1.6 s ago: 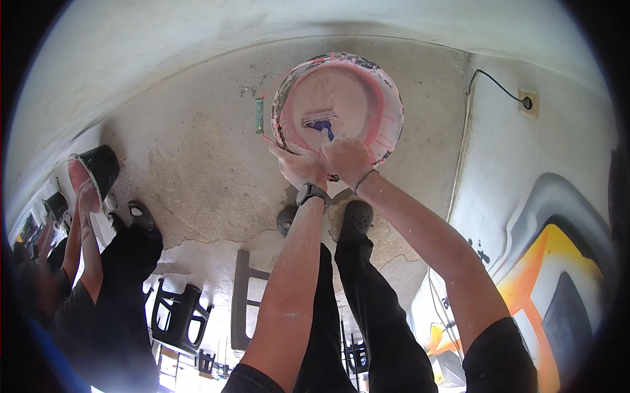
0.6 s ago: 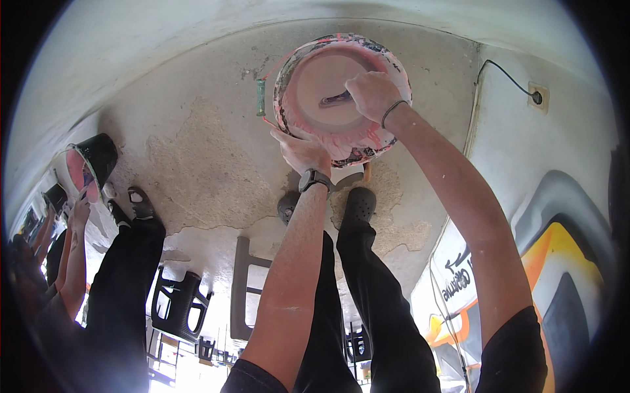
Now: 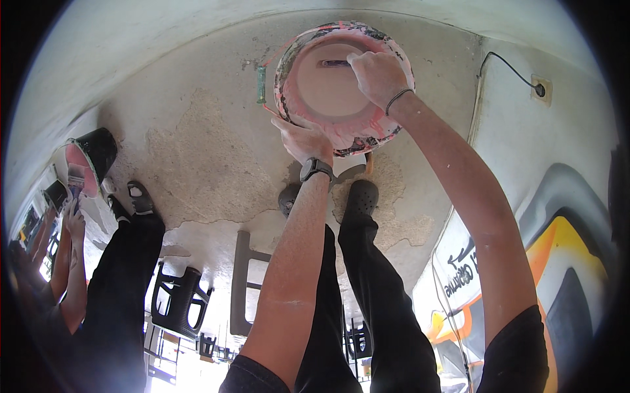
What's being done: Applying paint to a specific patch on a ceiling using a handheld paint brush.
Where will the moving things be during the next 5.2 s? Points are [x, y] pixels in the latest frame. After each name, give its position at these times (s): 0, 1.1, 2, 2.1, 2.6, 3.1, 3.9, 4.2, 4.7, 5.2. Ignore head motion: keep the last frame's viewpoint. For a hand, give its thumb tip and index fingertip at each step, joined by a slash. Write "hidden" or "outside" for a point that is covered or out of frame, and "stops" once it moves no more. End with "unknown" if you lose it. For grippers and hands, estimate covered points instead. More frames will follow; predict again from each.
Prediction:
wide paint brush with blue handle: [337, 63] [345, 89] [329, 93] [335, 92] [352, 88] [374, 115] [375, 108] [378, 119] [384, 109] [394, 119]
left hand: [294, 115]/[277, 114] [294, 113]/[275, 113] [294, 112]/[281, 111] [295, 113]/[283, 112] [297, 113]/[285, 114] [314, 167]/[295, 169] [313, 168]/[302, 166] [310, 153]/[301, 155] [322, 144]/[312, 141] [344, 152]/[336, 151]
right hand: [361, 70]/[360, 69] [351, 115]/[348, 98] [343, 90]/[341, 86] [347, 91]/[345, 90] [371, 98]/[367, 90] [395, 136]/[392, 120] [394, 139]/[392, 122] [395, 138]/[392, 122] [398, 135]/[398, 120] [400, 139]/[402, 123]

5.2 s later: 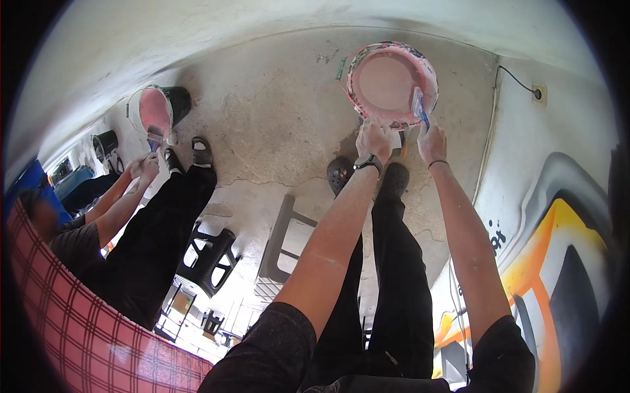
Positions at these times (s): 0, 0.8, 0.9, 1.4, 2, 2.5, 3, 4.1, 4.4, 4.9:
wide paint brush with blue handle: [419, 106] [406, 101] [410, 105] [410, 105] [412, 110] [393, 99] [392, 99] [408, 108] stops
left hand: [383, 122]/[377, 123] [399, 122]/[396, 126] [401, 124]/[397, 127] [400, 127]/[396, 133] [395, 136]/[392, 137] [383, 124]/[382, 125] [385, 119]/[383, 122] [391, 124]/[389, 129] [389, 122]/[387, 127] [368, 119]/[369, 124]
right hand: [423, 120]/[425, 111] [415, 125]/[416, 116] [417, 123]/[419, 115] [417, 121]/[415, 116] [419, 116]/[420, 112] [399, 101]/[402, 100] [397, 101]/[401, 103] [414, 119]/[418, 120] stops

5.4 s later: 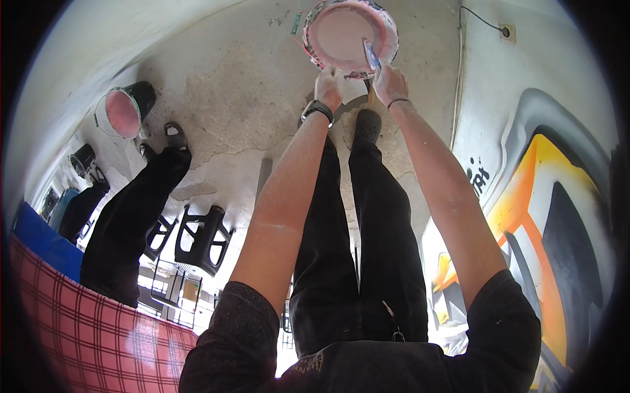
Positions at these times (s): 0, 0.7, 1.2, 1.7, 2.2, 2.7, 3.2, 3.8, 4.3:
wide paint brush with blue handle: [372, 57] [365, 49] [360, 42] [367, 56] [419, 60] [398, 78] hidden hidden hidden
left hand: [337, 68]/[338, 75] [356, 73]/[357, 76] [343, 80]/[345, 86] [334, 78]/[336, 85] [358, 101]/[361, 105] [365, 100]/[367, 93] [340, 176]/[339, 134] unknown
right hand: [378, 67]/[381, 65] [383, 60]/[383, 56] [371, 46]/[373, 42] [381, 68]/[376, 68] [406, 78]/[406, 82] [414, 99]/[403, 111] unknown

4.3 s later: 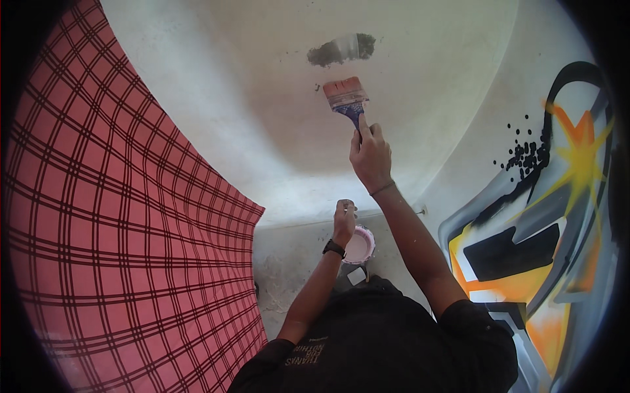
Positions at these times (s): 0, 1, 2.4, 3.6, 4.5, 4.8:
wide paint brush with blue handle: [349, 105] [354, 92] [355, 57] [349, 67] [338, 56] [344, 77]
left hand: [352, 203]/[353, 204] [348, 132]/[352, 130] [354, 71]/[368, 82] [351, 95]/[361, 105] [348, 82]/[357, 92] [350, 102]/[357, 110]
right hand: [358, 132]/[364, 115] [357, 121]/[366, 109] [365, 77]/[363, 75] [361, 102]/[357, 93] [358, 91]/[353, 79] [358, 108]/[353, 99]

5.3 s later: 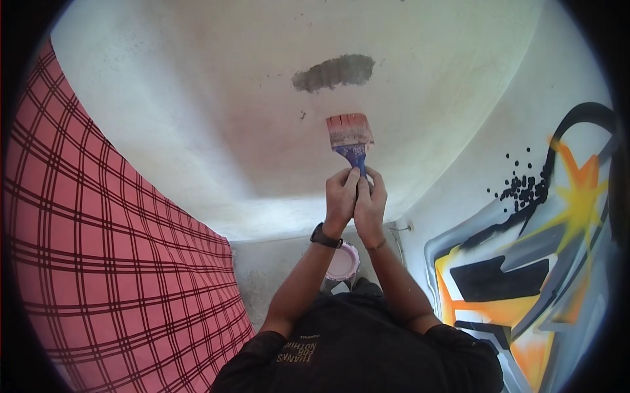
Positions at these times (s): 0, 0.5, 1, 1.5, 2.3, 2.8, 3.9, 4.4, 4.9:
wide paint brush with blue handle: [352, 146] [355, 79] [347, 53] [334, 131] [341, 75] [352, 70] [373, 68] [365, 113] [351, 154]
left hand: [356, 168]/[364, 178] [362, 103]/[372, 118] [351, 83]/[362, 104] [340, 155]/[348, 166] [350, 100]/[361, 114] [356, 97]/[365, 110] [378, 101]/[382, 116] [367, 136]/[369, 149] [354, 175]/[356, 185]
right hand: [365, 176]/[361, 168] [372, 111]/[366, 106] [362, 97]/[357, 87] [348, 164]/[346, 155] [358, 110]/[354, 103] [366, 110]/[362, 99] [388, 115]/[381, 101] [372, 147]/[368, 137] [359, 184]/[356, 177]

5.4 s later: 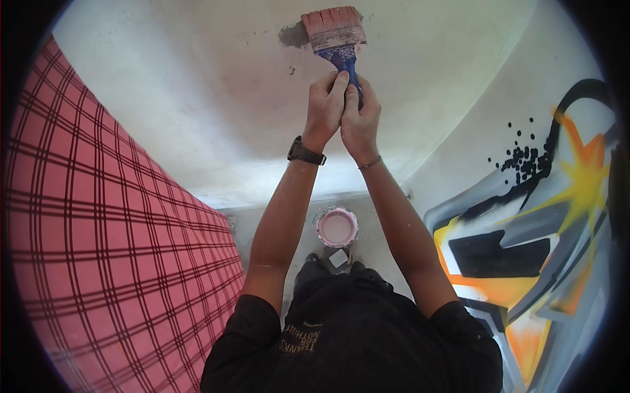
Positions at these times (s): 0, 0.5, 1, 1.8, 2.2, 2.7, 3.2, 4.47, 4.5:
wide paint brush with blue handle: [339, 50] [348, 81] [352, 104] [352, 83] [376, 65] [359, 79] [360, 104] [355, 73] [353, 76]
left hand: [346, 74]/[351, 90] [353, 102]/[355, 115] [358, 124]/[359, 136] [354, 104]/[355, 114] [375, 91]/[375, 104] [362, 100]/[361, 111] [363, 119]/[364, 133] [359, 92]/[361, 107] [357, 96]/[359, 111]
right hand: [354, 87]/[348, 76] [358, 114]/[353, 107] [363, 132]/[357, 126] [360, 114]/[355, 107] [384, 104]/[378, 91] [367, 112]/[362, 103] [370, 128]/[362, 124] [367, 105]/[361, 96] [365, 108]/[359, 100]

